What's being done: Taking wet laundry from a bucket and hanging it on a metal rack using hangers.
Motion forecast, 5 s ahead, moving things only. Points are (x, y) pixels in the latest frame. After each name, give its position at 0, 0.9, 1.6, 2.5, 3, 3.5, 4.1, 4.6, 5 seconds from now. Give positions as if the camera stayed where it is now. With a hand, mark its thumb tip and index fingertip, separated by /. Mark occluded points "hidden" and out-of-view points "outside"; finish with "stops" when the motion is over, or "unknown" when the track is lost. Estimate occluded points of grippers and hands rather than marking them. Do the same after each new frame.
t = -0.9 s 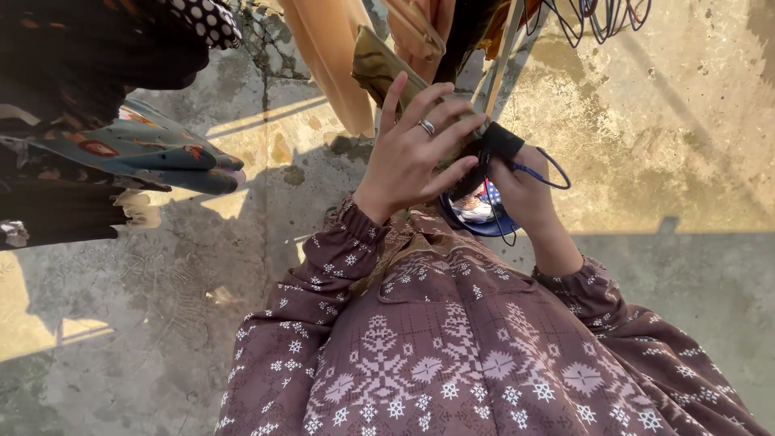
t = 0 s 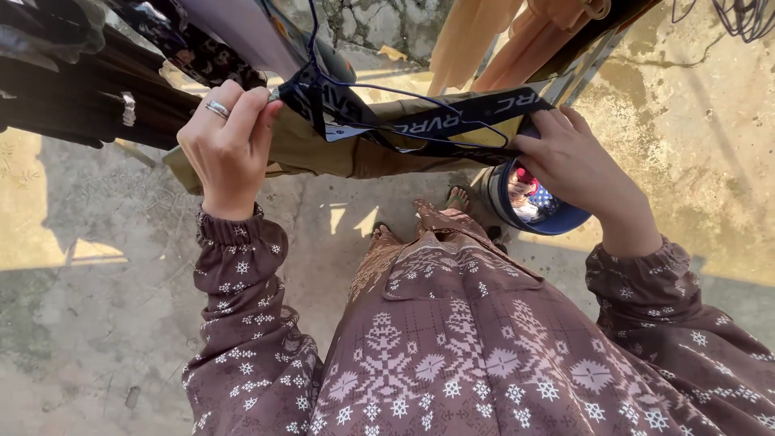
olive boxer shorts with black waistband: (375, 136) (250, 168) (331, 121) (392, 136) (403, 148) (404, 179) (390, 204) (285, 244) (186, 264)
blue wire hanger: (363, 94) (366, 116) (392, 136) (497, 92) (440, 110) (461, 151) (400, 174) (305, 196) (225, 227)
left hand: (280, 95)/(261, 98) (237, 134)/(240, 134) (364, 155)/(344, 146) (336, 198)/(330, 179) (314, 129)/(315, 116) (327, 117)/(331, 124) (307, 213)/(316, 233) (253, 249)/(256, 252) (93, 280)/(110, 278)
right hand: (520, 162)/(515, 147) (541, 142)/(558, 32) (373, 113)/(384, 139) (465, 63)/(449, 57) (413, 107)/(398, 109) (443, 152)/(438, 168) (417, 181)/(416, 179) (287, 222)/(291, 227) (228, 236)/(228, 234)

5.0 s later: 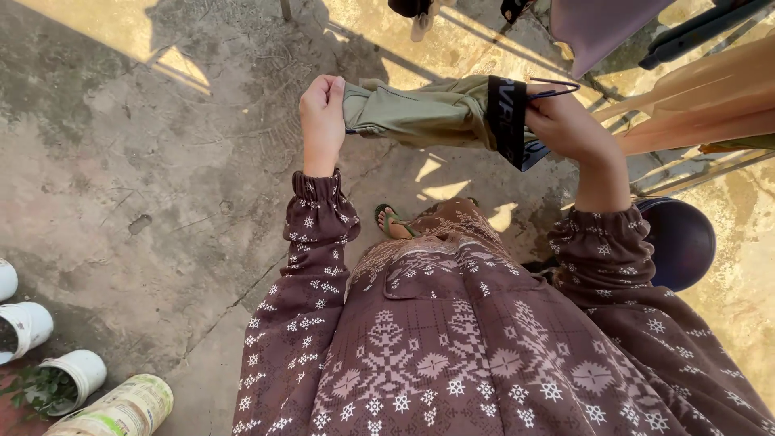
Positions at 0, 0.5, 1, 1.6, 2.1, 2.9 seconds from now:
olive boxer shorts with black waistband: (442, 115) (404, 63) outside outside outside outside
blue wire hanger: (523, 99) outside outside outside outside outside
left hand: (339, 77)/(345, 87) (373, 17)/(361, 8) outside outside outside outside
right hand: (518, 110)/(511, 109) (432, 9)/(447, 17) outside outside outside outside

